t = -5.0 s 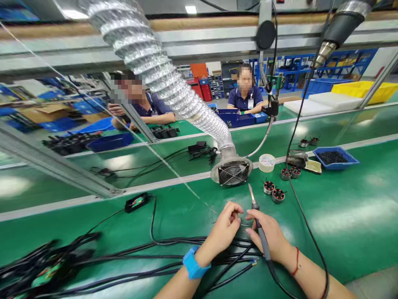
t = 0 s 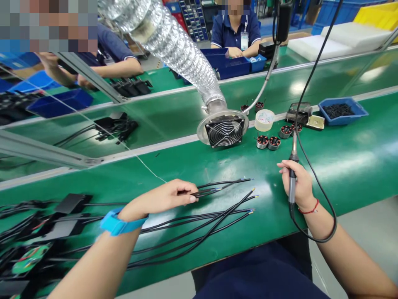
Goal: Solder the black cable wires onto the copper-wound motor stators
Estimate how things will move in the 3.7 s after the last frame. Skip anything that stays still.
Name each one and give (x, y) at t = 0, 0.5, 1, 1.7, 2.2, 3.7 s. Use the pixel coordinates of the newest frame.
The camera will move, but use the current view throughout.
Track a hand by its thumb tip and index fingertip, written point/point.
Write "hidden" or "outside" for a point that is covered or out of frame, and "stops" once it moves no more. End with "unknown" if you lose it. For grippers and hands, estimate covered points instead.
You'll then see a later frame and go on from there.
soldering iron: (292, 179) (293, 179) (292, 178) (291, 155) (288, 155) (285, 154)
black cable with control box: (134, 204) (155, 189) (147, 193) stops
black cable with control box: (149, 209) (155, 201) (143, 217) (129, 215) stops
black cable with control box: (140, 208) (152, 193) (140, 198) stops
thin silver solder wire: (149, 169) (162, 165) (158, 175) (136, 168) (147, 157) (152, 157)
left hand: (198, 200)/(188, 205) (211, 173)/(211, 169) (217, 201)/(217, 204) (197, 172)/(200, 180) (208, 127)/(205, 124) (212, 123)/(208, 116)
right hand: (283, 169)/(281, 163) (284, 169)/(281, 163) (284, 170)/(280, 163) (280, 151)/(279, 138) (280, 149)/(278, 136) (273, 150)/(273, 141)

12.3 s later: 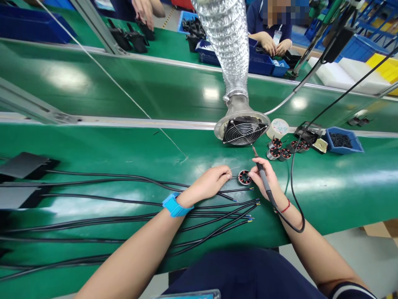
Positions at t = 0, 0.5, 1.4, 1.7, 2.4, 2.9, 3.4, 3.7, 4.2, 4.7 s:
soldering iron: (264, 178) (254, 184) (274, 186) (276, 183) (276, 185) (275, 184) (275, 186) (275, 188) (269, 192) (269, 192)
black cable with control box: (134, 180) (134, 180) (153, 186) (160, 185) (153, 186) (147, 187) (146, 187) (144, 187) (146, 188) (143, 189)
left hand: (232, 175)/(231, 180) (238, 176)/(235, 182) (249, 186)/(250, 186) (248, 190)/(250, 190) (243, 190)/(245, 186) (236, 183)/(236, 184) (233, 194)/(234, 193) (233, 196)/(232, 198) (236, 190)/(234, 195) (236, 190)/(232, 197)
right hand: (249, 173)/(251, 161) (241, 185)/(245, 169) (260, 178)/(267, 165) (264, 178)/(270, 165) (265, 178)/(270, 167) (265, 177)/(268, 166) (263, 178)/(266, 167) (262, 181)/(262, 170) (253, 189)/(258, 174) (252, 189)/(256, 173)

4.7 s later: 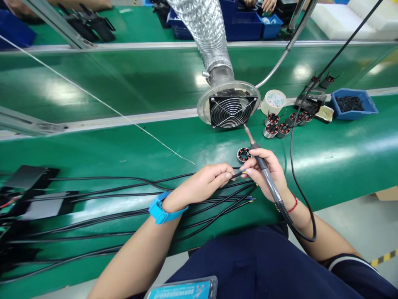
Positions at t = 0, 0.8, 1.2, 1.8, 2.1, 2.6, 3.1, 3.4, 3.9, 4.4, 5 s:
soldering iron: (265, 171) (262, 176) (258, 173) (275, 184) (274, 184) (273, 184) (266, 172) (258, 167) (256, 166) (255, 162) (256, 161)
black cable with control box: (143, 184) (143, 184) (143, 185) (152, 180) (157, 179) (160, 179) (159, 179) (156, 181) stops
left hand: (231, 174)/(230, 182) (242, 171)/(237, 184) (239, 168)/(236, 172) (233, 160)/(232, 163) (231, 159)/(232, 163) (230, 159)/(231, 162) (231, 158)/(232, 161) (230, 159)/(232, 161) (232, 159)/(232, 161) (233, 159)/(231, 158) (237, 156)/(231, 157)
right hand: (246, 171)/(248, 153) (245, 173)/(248, 158) (245, 168)/(246, 153) (260, 179)/(257, 172) (257, 180)/(254, 173) (256, 180)/(253, 173) (252, 171)/(250, 153) (244, 160)/(240, 144) (244, 160)/(241, 145) (242, 158)/(241, 143) (243, 159)/(244, 141)

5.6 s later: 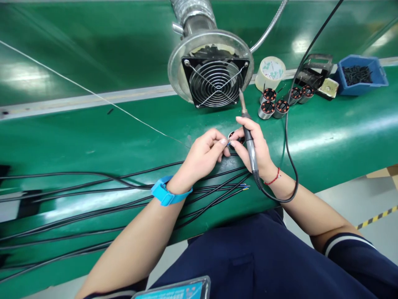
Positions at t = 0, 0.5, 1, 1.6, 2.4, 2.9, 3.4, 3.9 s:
soldering iron: (249, 144) (247, 144) (242, 156) (257, 146) (280, 165) stops
black cable with control box: (131, 174) (130, 176) (131, 176) (141, 171) (143, 171) (146, 169) (148, 169) (152, 169)
left hand: (231, 140)/(225, 147) (226, 144)/(224, 147) (230, 142)/(220, 143) (236, 140)/(232, 142) (232, 139)/(231, 140) (231, 139)/(231, 141) (232, 138)/(232, 140) (231, 137)/(231, 137)
right hand: (232, 142)/(233, 120) (231, 143)/(231, 122) (233, 148)/(225, 136) (244, 140)/(242, 120) (263, 158)/(264, 146) (262, 160)/(258, 154) stops

